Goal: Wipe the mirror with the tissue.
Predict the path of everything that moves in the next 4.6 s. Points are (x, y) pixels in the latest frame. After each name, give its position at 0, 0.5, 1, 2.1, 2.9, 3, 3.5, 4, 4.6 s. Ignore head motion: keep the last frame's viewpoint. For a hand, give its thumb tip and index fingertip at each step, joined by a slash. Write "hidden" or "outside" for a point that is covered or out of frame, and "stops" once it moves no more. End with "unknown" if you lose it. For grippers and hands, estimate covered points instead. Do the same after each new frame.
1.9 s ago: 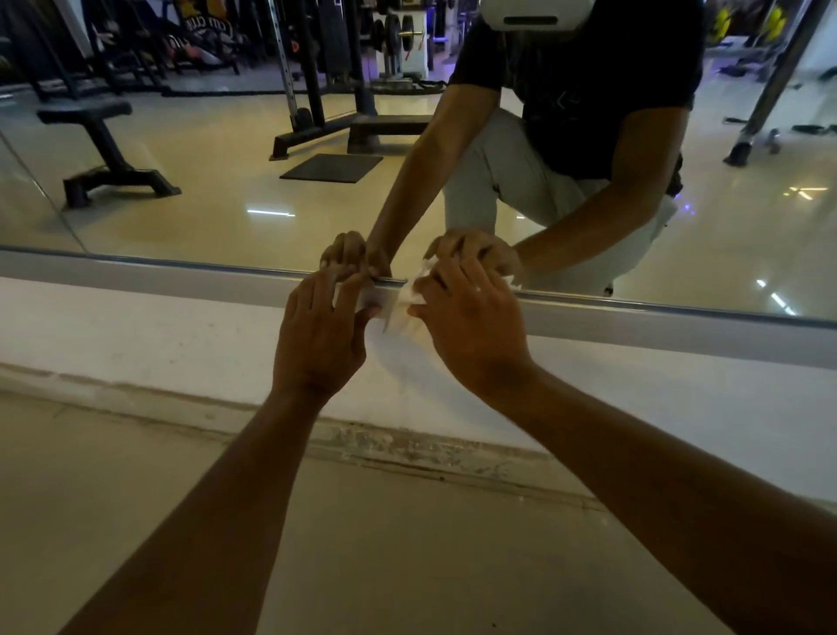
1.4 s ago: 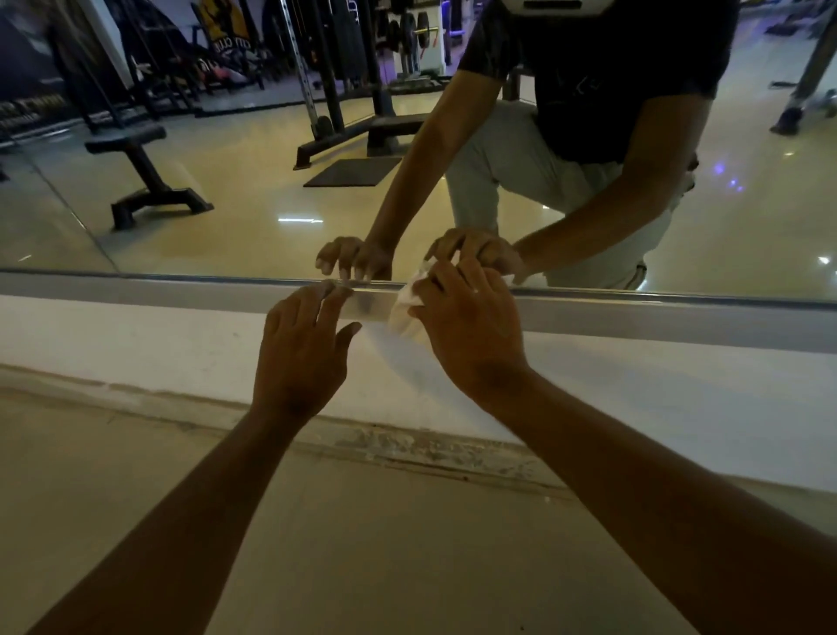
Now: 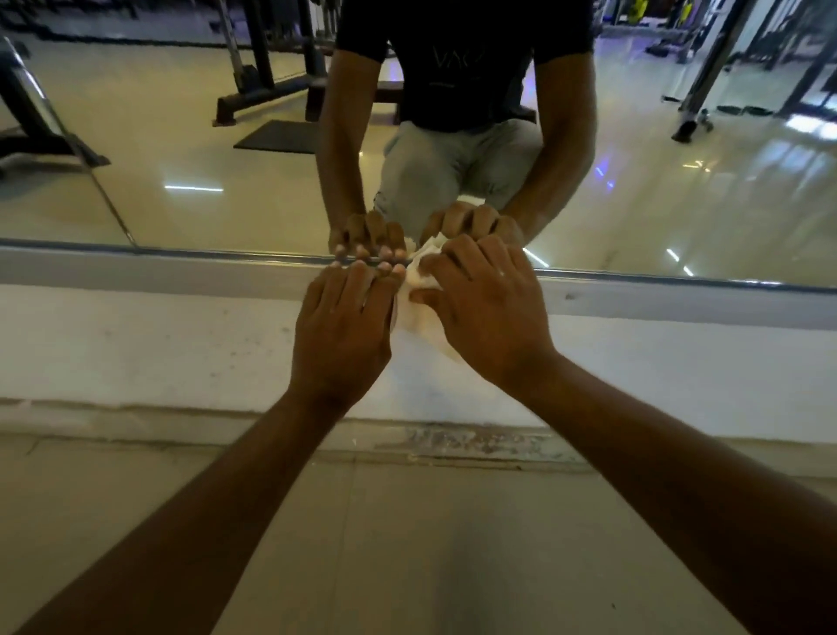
white tissue: (424, 271) (386, 280) (365, 278) (221, 260) (171, 259) (118, 264) (105, 264) (97, 263) (108, 265)
left hand: (386, 292)/(382, 270) (330, 295)/(329, 267) (259, 284)/(259, 259) (168, 279)/(158, 251) (93, 275)/(70, 240) (81, 276)/(57, 239) (62, 276)/(40, 238) (68, 282)/(44, 236) (53, 271)/(29, 232)
right hand: (429, 289)/(438, 263) (397, 299)/(408, 264) (370, 291)/(388, 261) (231, 273)/(235, 244) (194, 273)/(190, 241) (144, 268)/(138, 237) (128, 276)/(115, 234) (123, 266)/(111, 235) (134, 270)/(122, 233)

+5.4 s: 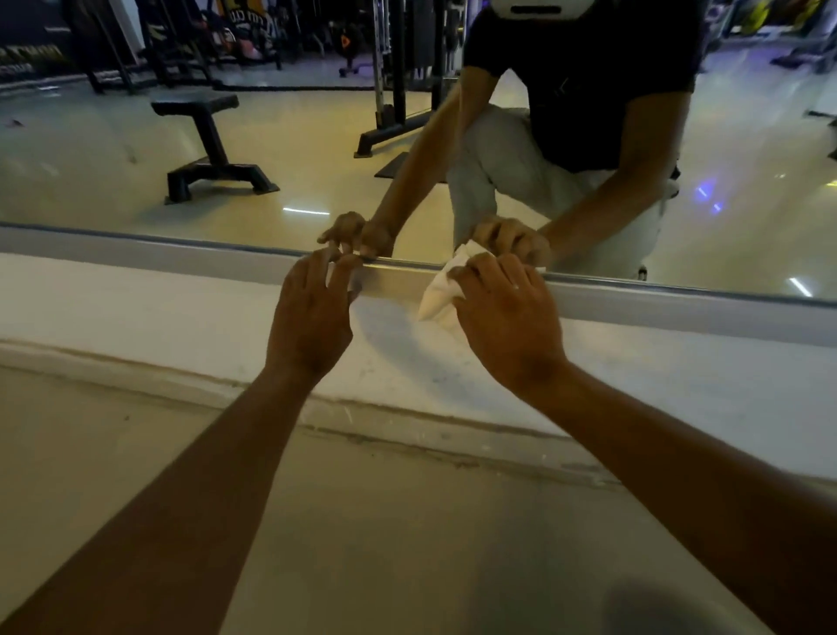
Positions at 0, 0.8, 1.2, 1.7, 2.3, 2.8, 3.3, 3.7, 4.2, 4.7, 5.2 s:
white tissue: (446, 284) (365, 272) (357, 272) (340, 273) (288, 266) (265, 259) (230, 259) (196, 257) (187, 252) (169, 253) (115, 258)
left hand: (347, 289)/(344, 253) (313, 285)/(303, 258) (310, 286)/(304, 260) (288, 286)/(288, 260) (224, 273)/(230, 249) (189, 266)/(193, 250) (177, 260)/(176, 249) (158, 249)/(157, 244) (136, 249)/(132, 241) (101, 242)/(102, 239) (62, 249)/(45, 230)
right hand: (462, 295)/(465, 264) (382, 287)/(380, 254) (375, 289)/(371, 251) (352, 286)/(361, 251) (282, 282)/(303, 249) (265, 266)/(280, 250) (237, 268)/(242, 250) (201, 256)/(208, 247) (190, 260)/(196, 247) (168, 254)/(184, 242) (117, 247)/(133, 236)

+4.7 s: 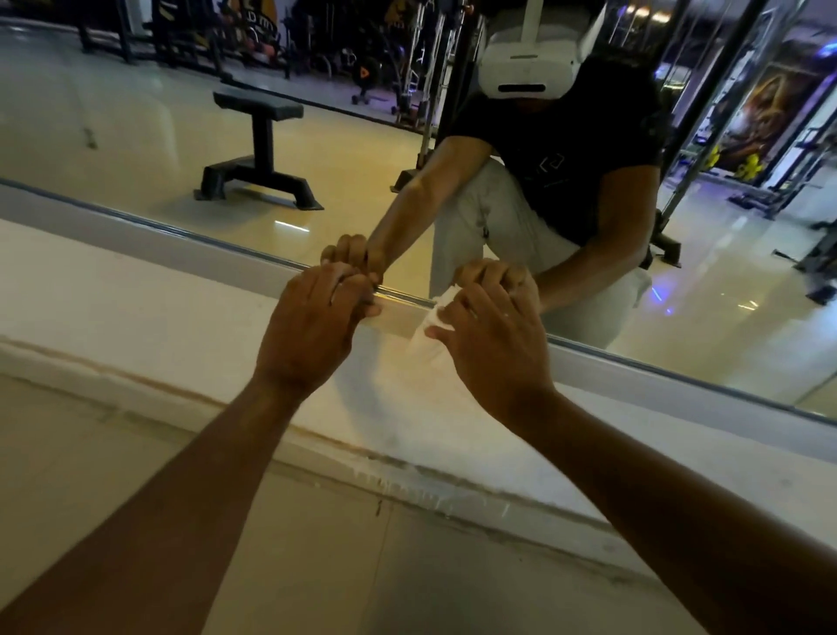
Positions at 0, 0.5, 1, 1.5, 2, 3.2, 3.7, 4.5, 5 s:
white tissue: (434, 321) (360, 313) (332, 312) (340, 312) (455, 329) (482, 336) (399, 314) (357, 296) (313, 280)
left hand: (370, 297)/(364, 291) (296, 289)/(282, 263) (295, 303)/(278, 257) (293, 308)/(279, 257) (384, 332)/(379, 289) (443, 337)/(442, 307) (339, 313)/(337, 275) (276, 289)/(279, 257) (223, 287)/(248, 250)
right hand: (441, 324)/(452, 310) (372, 302)/(388, 290) (350, 305)/(360, 285) (358, 310)/(368, 285) (459, 335)/(474, 316) (484, 342)/(496, 329) (406, 321)/(424, 301) (361, 304)/(374, 282) (299, 294)/(326, 277)

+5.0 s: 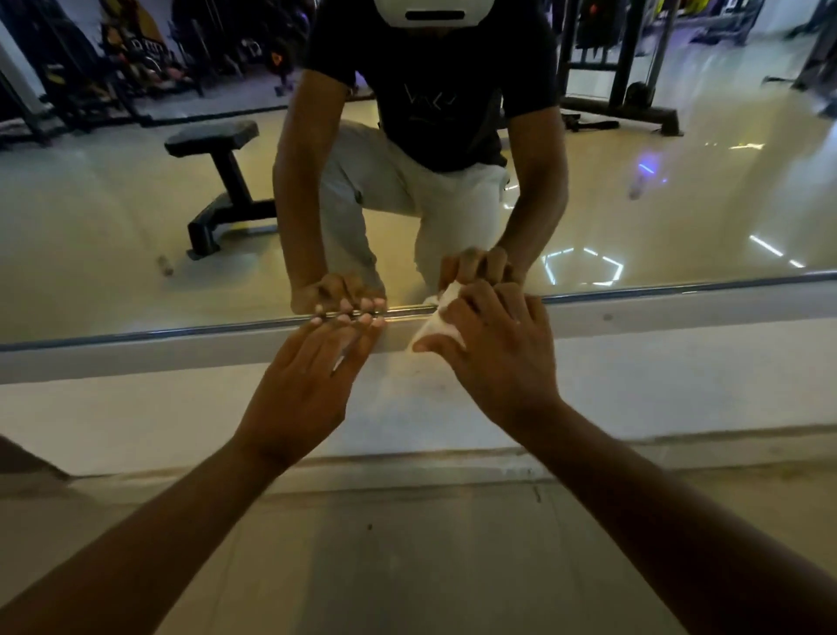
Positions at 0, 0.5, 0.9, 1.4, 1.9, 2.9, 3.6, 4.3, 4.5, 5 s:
white tissue: (439, 322) (384, 331) (342, 333) (294, 334) (266, 338) (187, 349) (100, 364) (98, 366) (46, 367) (3, 374)
left hand: (343, 362)/(362, 317) (285, 359)/(275, 321) (220, 356)/(211, 333) (200, 358)/(189, 335) (187, 361)/(169, 336) (110, 365)/(73, 344) (54, 383)/(16, 351) (4, 381)/outside outside outside
right hand: (430, 341)/(452, 314) (375, 349)/(392, 317) (346, 355)/(349, 324) (301, 356)/(302, 328) (268, 357)/(275, 328) (194, 362)/(194, 330) (117, 366)/(105, 333) (107, 371)/(107, 339) (71, 373)/(55, 343) (30, 378)/(15, 349)

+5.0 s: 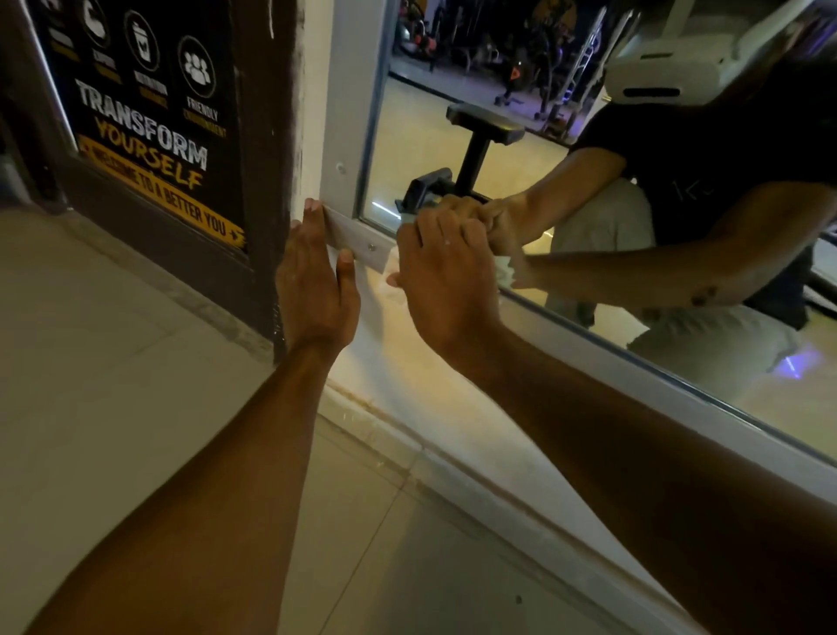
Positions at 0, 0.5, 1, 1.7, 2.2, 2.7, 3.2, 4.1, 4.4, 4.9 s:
white tissue: (396, 267) (375, 260) (414, 276) (409, 265) (365, 241) (338, 228) (346, 232) (357, 224) (350, 190) (362, 125)
left hand: (346, 244)/(310, 207) (345, 257)/(310, 207) (389, 284)/(364, 227) (327, 258)/(353, 200) (315, 215)/(340, 161) (283, 201)/(333, 148) (261, 193)/(329, 146) (352, 246)/(336, 216) (349, 210)/(329, 163) (360, 146)/(334, 81)
right hand: (406, 281)/(425, 254) (384, 270)/(400, 236) (426, 294)/(450, 264) (411, 279)/(439, 261) (361, 248)/(399, 238) (332, 211)/(374, 219) (331, 222)/(375, 228) (376, 196)/(414, 171) (395, 169)/(449, 90) (403, 156)/(465, 97)

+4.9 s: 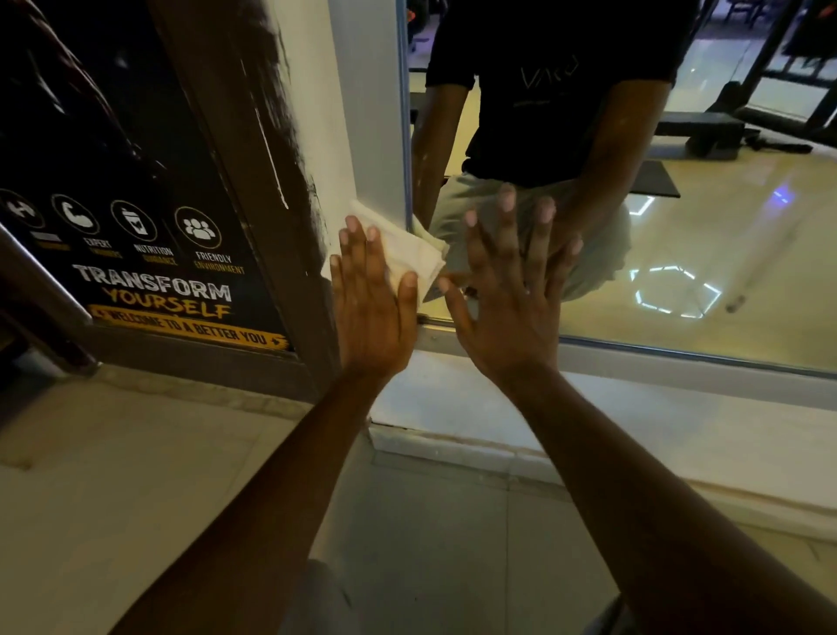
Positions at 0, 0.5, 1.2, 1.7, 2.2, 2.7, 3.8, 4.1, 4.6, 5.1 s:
white tissue: (398, 254) (407, 287) (403, 212) (400, 183) (400, 93) (402, 140) outside outside outside outside
left hand: (401, 270)/(362, 230) (410, 299)/(375, 252) (407, 220)/(355, 168) (414, 186)/(352, 131) (410, 102)/(338, 29) (417, 151)/(353, 77) outside outside outside outside
right hand: (449, 273)/(486, 211) (451, 272)/(487, 208) (456, 275)/(488, 209) (461, 236)/(499, 168) (477, 191)/(522, 117) (481, 195)/(526, 114) outside outside outside outside

